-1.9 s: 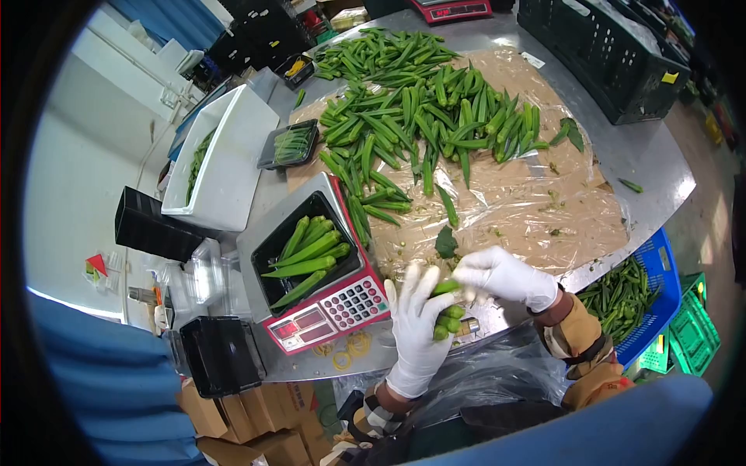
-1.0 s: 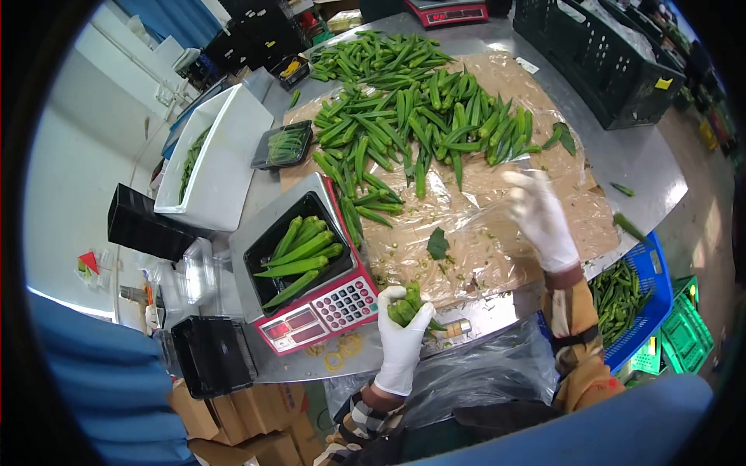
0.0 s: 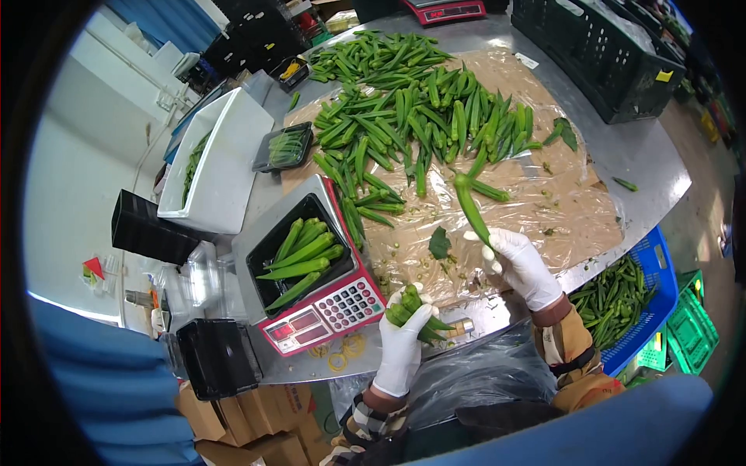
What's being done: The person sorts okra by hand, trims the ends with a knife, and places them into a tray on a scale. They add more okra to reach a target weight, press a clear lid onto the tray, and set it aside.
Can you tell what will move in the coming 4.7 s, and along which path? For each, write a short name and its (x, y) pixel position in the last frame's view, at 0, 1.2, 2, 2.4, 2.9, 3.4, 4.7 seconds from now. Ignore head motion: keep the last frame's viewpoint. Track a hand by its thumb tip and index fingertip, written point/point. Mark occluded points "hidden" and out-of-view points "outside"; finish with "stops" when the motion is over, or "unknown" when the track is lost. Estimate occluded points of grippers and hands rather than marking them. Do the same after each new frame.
bunch of okra pods: (411, 313) (412, 309) (415, 311) (414, 319) (416, 320) (417, 318) (425, 324)
long okra pod: hidden hidden (510, 137) (509, 178) (505, 199) (508, 222) (450, 325)
left hand: (429, 308)/(415, 287) (427, 306)/(414, 287) (431, 307)/(418, 288) (431, 313)/(417, 295) (433, 315)/(419, 297) (433, 313)/(420, 297) (452, 324)/(432, 306)
right hand: (491, 234)/(471, 235) (582, 197)/(556, 181) (555, 144)/(541, 138) (558, 193)/(542, 171) (552, 211)/(541, 182) (548, 206)/(533, 187) (453, 314)/(437, 288)

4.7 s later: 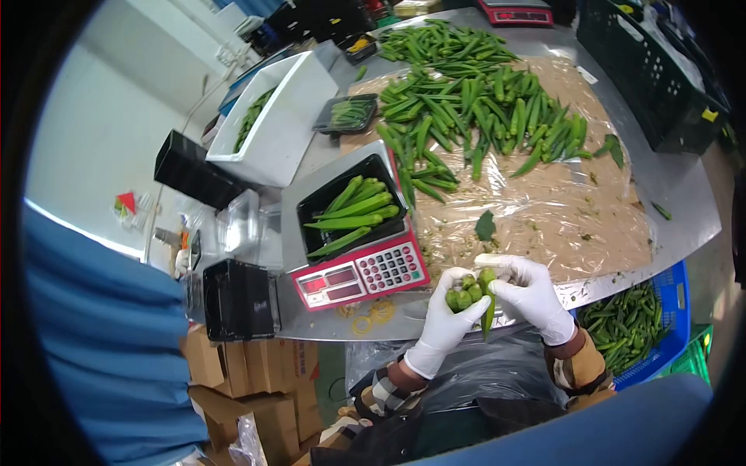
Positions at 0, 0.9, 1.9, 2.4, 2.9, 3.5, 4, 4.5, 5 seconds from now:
bunch of okra pods: (464, 294) (418, 302) (437, 316) (452, 341) (457, 354) (450, 355) (445, 344) (447, 345) (419, 328)
long okra pod: (487, 298) (435, 308) (464, 308) (472, 357) (473, 374) (462, 373) (456, 373) (456, 376) (424, 340)
curved knife with wooden handle: hidden (486, 285) (524, 274) (464, 329) (467, 356) (500, 302) (476, 346) (472, 353) (504, 273)
left hand: (489, 299)/(474, 278) (438, 310)/(426, 287) (459, 328)/(454, 303) (469, 363)/(475, 336) (466, 384)/(476, 358) (460, 381)/(471, 353) (455, 367)/(461, 342) (459, 366)/(465, 349) (410, 324)/(439, 308)
right hand: (493, 287)/(482, 260) (500, 304)/(498, 291) (526, 290)/(527, 264) (491, 343)/(478, 319) (496, 358)/(480, 340) (517, 318)/(508, 295) (487, 361)/(480, 332) (494, 348)/(482, 332) (504, 287)/(506, 262)

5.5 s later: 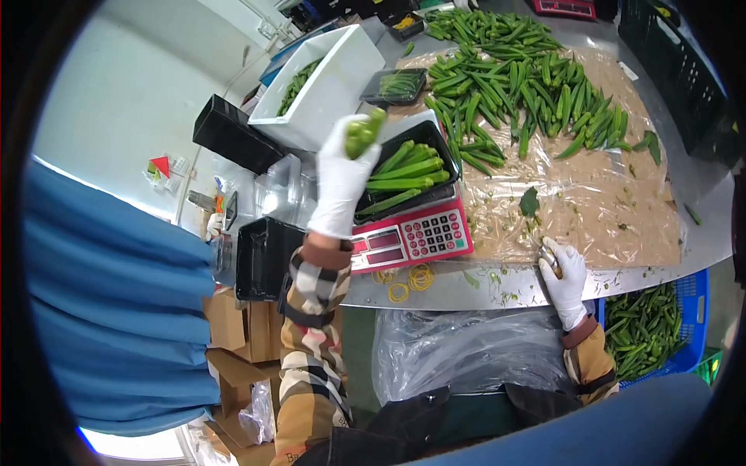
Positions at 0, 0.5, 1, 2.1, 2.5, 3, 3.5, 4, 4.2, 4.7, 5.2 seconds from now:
bunch of okra pods: (360, 135) (406, 177) stops
curved knife with wooden handle: (545, 252) (544, 253) (520, 266) stops
clear plastic lid: hidden hidden (315, 191) (315, 191) (315, 191) (315, 191) (315, 191) (315, 191) (315, 191) (314, 191) (247, 145)
left hand: (377, 146)/(365, 121) (304, 173)/(301, 158) (303, 206)/(299, 192) (264, 263)/(265, 260) (264, 261)/(264, 262) (320, 205)/(319, 200) (325, 204)/(328, 206) (325, 203)/(326, 206) (324, 206)/(326, 208) (322, 202)/(321, 201) (242, 171)/(233, 157)
right hand: (543, 263)/(548, 240) (544, 264)/(548, 241) (521, 230)/(517, 203) (681, 218)/(677, 209) (674, 244)/(677, 238) (575, 237)/(576, 212) (574, 234)/(574, 214) (574, 234)/(574, 213) (574, 234)/(574, 214) (574, 234)/(574, 214) (566, 216)/(577, 185)

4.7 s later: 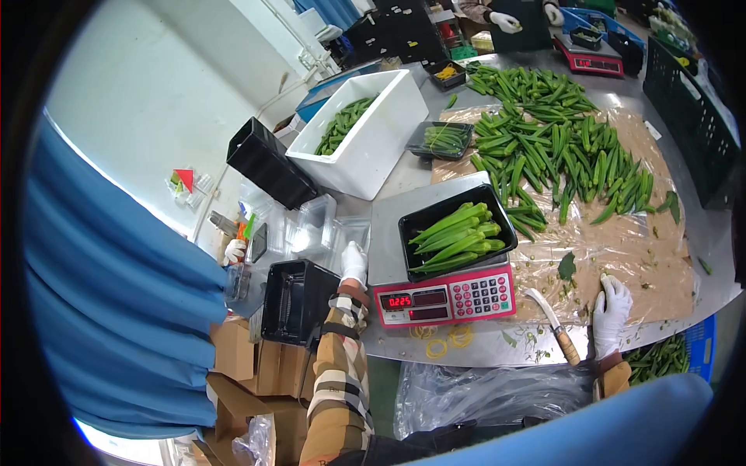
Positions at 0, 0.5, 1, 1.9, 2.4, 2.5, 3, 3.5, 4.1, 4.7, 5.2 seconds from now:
clear plastic lid: (352, 236) (311, 187) (461, 254) (453, 229) (454, 230) (456, 231) (453, 230) (449, 227) (444, 223) (449, 233) (453, 234)
left hand: (358, 249)/(358, 247) (301, 213)/(293, 196) (402, 263)/(388, 233) (408, 218)/(405, 204) (412, 216)/(408, 204) (407, 216)/(407, 202) (404, 277)/(407, 269) (397, 265)/(401, 260) (400, 265)/(401, 256) (407, 277)/(410, 265) (393, 216)/(397, 219)
right hand: (604, 295)/(606, 277) (603, 281)/(615, 253) (521, 246)/(529, 200) (481, 200)/(480, 173) (480, 200)/(480, 178) (479, 199)/(479, 173) (517, 237)/(511, 237) (509, 227)/(505, 210) (460, 204)/(459, 178) (460, 189)/(459, 191) (461, 191)/(457, 189)

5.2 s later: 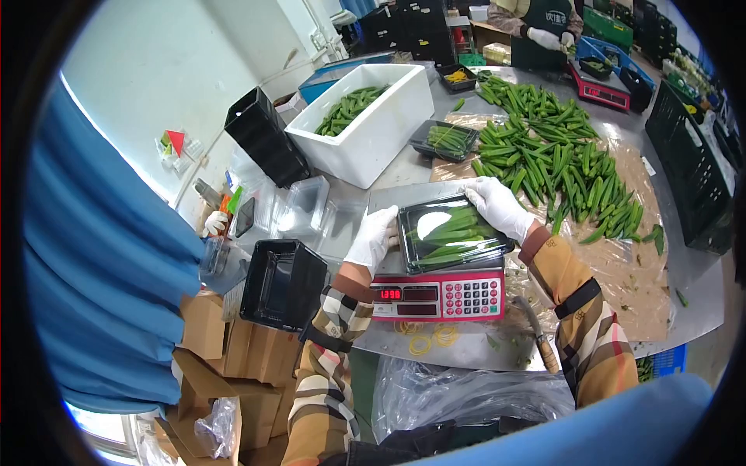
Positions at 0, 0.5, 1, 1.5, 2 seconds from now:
left hand: (395, 207)/(398, 211) (394, 214)/(403, 216) (453, 272)/(432, 211) stops
right hand: (469, 192)/(464, 190) (467, 191)/(462, 185) (483, 184)/(477, 187) (508, 224)/(507, 239) (515, 245)/(506, 243)

